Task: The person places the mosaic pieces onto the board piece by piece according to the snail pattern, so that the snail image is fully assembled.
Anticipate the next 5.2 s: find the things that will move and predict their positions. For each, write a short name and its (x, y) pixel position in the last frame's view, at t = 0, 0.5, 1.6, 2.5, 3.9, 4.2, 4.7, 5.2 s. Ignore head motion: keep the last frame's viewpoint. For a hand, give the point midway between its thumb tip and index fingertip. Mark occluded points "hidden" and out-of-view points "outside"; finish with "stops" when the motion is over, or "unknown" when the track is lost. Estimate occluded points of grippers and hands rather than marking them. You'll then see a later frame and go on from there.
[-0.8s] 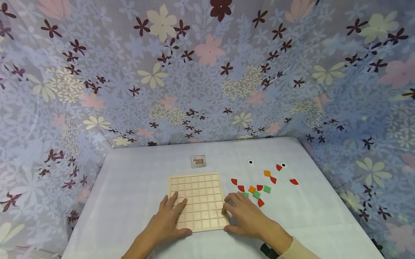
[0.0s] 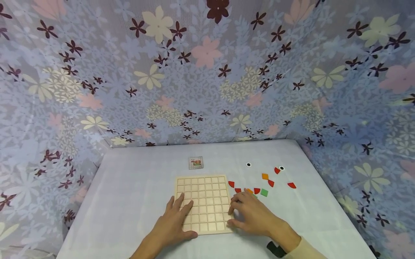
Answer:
black-and-white round eye piece: (249, 165) (249, 165) (243, 166) (205, 182) (195, 187) stops
right hand: (235, 215) (250, 166) (245, 167) (209, 183) (209, 183) (227, 174) (263, 164) (284, 166)

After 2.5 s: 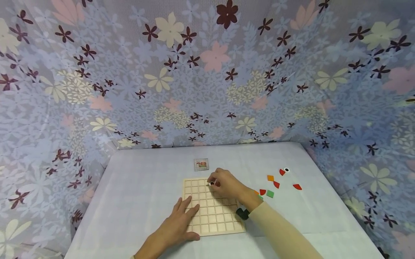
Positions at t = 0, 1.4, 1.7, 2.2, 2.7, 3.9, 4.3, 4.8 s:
black-and-white round eye piece: (211, 183) (202, 188) stops
black-and-white round eye piece: (287, 170) (287, 170) (287, 170) (287, 170) (287, 170) (285, 168) (273, 168) (242, 177)
right hand: (215, 185) (215, 184) (233, 176) (268, 166) (289, 168) (287, 167) (274, 168) (244, 177)

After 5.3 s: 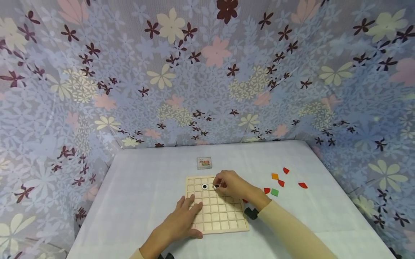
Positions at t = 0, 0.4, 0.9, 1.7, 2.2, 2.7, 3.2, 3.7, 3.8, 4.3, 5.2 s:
red quarter-circle piece: (246, 199) (246, 199) (246, 199) (246, 199) (245, 199) (245, 198) (246, 198) (246, 199) (247, 199) (247, 198) (222, 191)
right hand: (221, 186) (217, 186) (217, 186) (243, 184) (248, 196) (247, 199) (249, 200) (250, 201) (250, 201) (249, 199) (225, 191)

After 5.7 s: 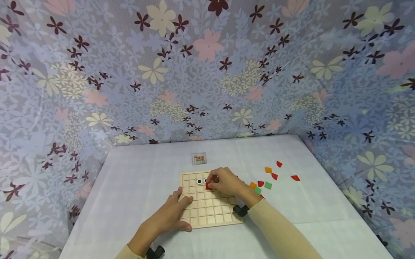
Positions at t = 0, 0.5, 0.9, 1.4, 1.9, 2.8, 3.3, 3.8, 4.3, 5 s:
red quarter-circle piece: (235, 178) (235, 178) (235, 178) (235, 178) (235, 177) (235, 176) (236, 176) (236, 172) (228, 172) (211, 178)
right hand: (212, 184) (212, 186) (212, 186) (213, 187) (229, 172) (238, 177) (238, 178) (238, 175) (230, 175) (216, 178)

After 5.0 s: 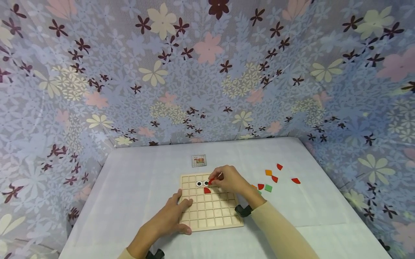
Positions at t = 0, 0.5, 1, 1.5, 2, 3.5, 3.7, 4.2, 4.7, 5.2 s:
red quarter-circle piece: (211, 181) (202, 187) (199, 189) stops
right hand: (216, 181) (207, 185) (205, 188) (205, 189) (205, 189) (247, 190) (250, 196) stops

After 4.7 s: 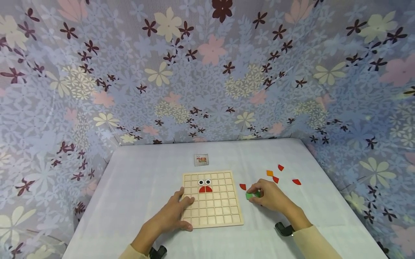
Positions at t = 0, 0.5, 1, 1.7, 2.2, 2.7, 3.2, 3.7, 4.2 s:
green square piece: (250, 196) (246, 195) (234, 194) (213, 196) (210, 197) stops
right hand: (253, 196) (251, 196) (239, 195) (218, 196) (216, 197) stops

